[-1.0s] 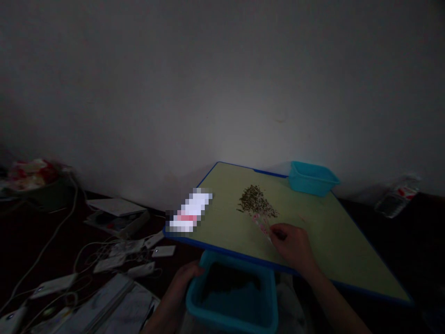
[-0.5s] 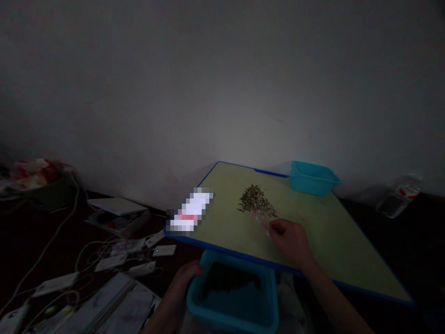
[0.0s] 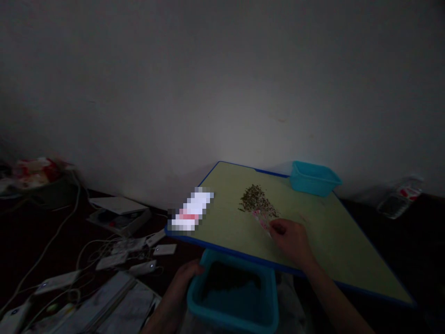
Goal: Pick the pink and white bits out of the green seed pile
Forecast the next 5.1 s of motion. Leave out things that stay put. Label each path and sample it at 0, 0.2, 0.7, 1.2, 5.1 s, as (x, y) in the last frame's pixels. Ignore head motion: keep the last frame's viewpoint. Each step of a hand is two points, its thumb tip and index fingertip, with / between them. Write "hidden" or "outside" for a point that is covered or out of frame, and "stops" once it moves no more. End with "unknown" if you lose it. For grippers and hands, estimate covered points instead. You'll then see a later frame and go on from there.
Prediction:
clear plastic scraper with pink print: (264, 220) (263, 220) (262, 220) (261, 218) (250, 220)
right hand: (274, 228)/(269, 228) (274, 229)/(269, 228) (274, 228)/(268, 228) (272, 224)/(266, 223) (262, 223)/(257, 224)

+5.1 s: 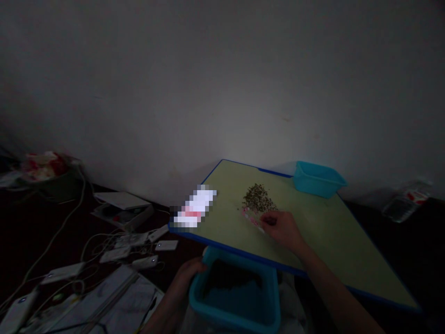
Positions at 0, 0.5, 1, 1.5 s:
clear plastic scraper with pink print: (254, 219) (253, 217) (245, 209) (241, 212)
right hand: (265, 222)/(261, 224) (264, 221)/(259, 221) (255, 212)/(251, 213) (253, 214)/(249, 214)

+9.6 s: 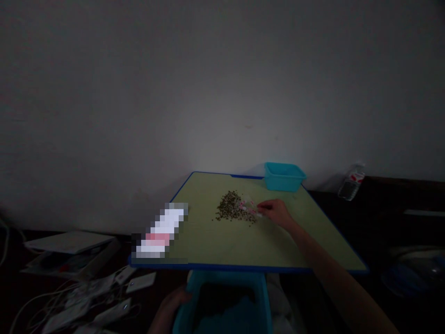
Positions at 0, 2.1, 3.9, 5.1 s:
clear plastic scraper with pink print: (250, 210) (244, 219) (276, 230) (261, 262)
right hand: (261, 210)/(258, 208) (255, 221)/(252, 220) (288, 232)/(284, 230) (277, 259)/(273, 260)

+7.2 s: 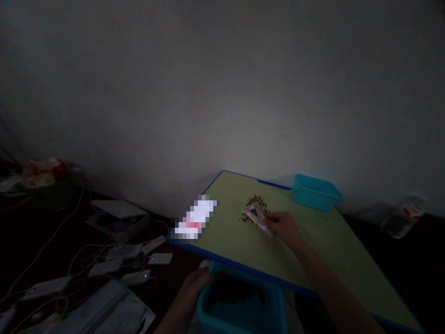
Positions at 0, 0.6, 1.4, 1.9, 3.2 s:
clear plastic scraper with pink print: (257, 217) (248, 217) (244, 216) (242, 217) (242, 234)
teal plastic tub holding dark seeds: (241, 302) (238, 299) (237, 299) (237, 298) (228, 297)
left hand: (216, 275)/(214, 280) (210, 274)/(207, 281) (209, 274)/(207, 279) (209, 274)/(210, 277) (203, 273)/(205, 275)
right hand: (266, 220)/(263, 221) (257, 218)/(254, 219) (256, 220)/(252, 219) (255, 221)/(251, 220) (255, 235)/(250, 237)

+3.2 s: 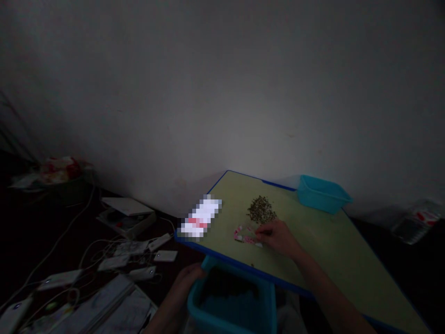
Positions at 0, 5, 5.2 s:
clear plastic scraper with pink print: (247, 235) (295, 236) (296, 236)
teal plastic tub holding dark seeds: (233, 297) (250, 304) (250, 304)
left hand: (208, 272)/(211, 274) (225, 275)/(224, 275) (225, 276)/(223, 277)
right hand: (260, 236)/(255, 238) (312, 241)/(304, 239) (312, 241)/(305, 239)

